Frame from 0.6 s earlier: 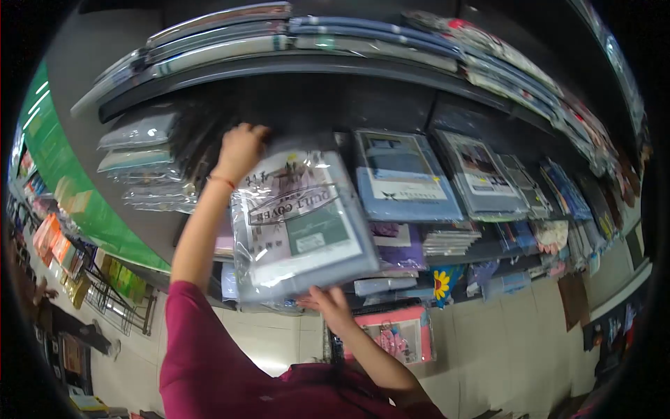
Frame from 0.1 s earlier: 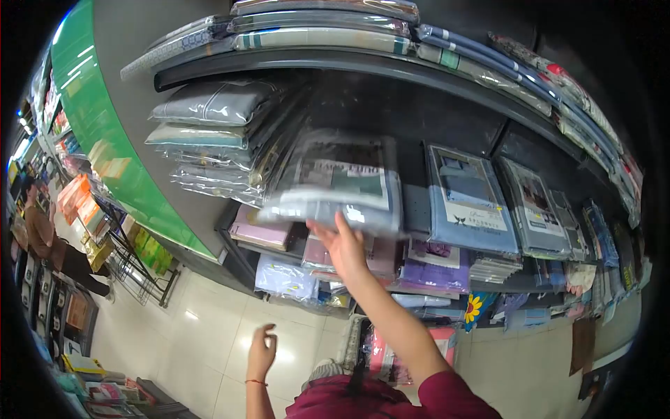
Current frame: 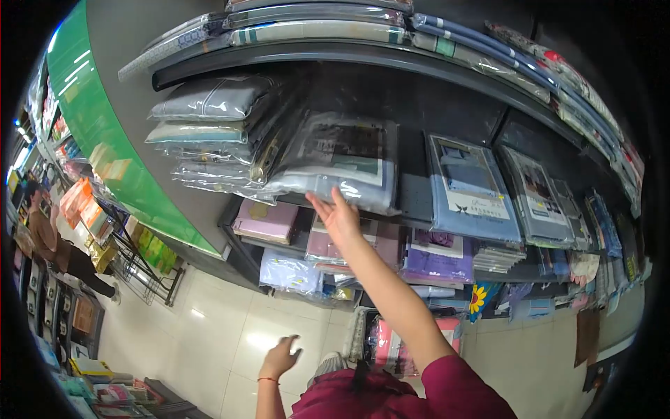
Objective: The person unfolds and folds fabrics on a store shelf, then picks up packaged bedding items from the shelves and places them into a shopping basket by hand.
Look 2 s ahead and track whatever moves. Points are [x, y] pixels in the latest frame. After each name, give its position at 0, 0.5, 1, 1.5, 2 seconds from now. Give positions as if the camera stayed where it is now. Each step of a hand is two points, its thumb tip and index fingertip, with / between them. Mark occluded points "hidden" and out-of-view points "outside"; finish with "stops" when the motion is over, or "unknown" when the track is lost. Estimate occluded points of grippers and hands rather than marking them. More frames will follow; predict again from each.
pink packaged quilt cover: [410, 346] [410, 346] [410, 346] [415, 347] [425, 346]
left hand: [299, 348]/[296, 337] [364, 357]/[365, 345] [388, 357]/[389, 354] [385, 356]/[381, 354] [402, 342]/[394, 338]
right hand: [338, 187]/[329, 195] [402, 367]/[399, 365] [434, 385]/[434, 382] [451, 357]/[458, 353] [462, 357]/[458, 356]

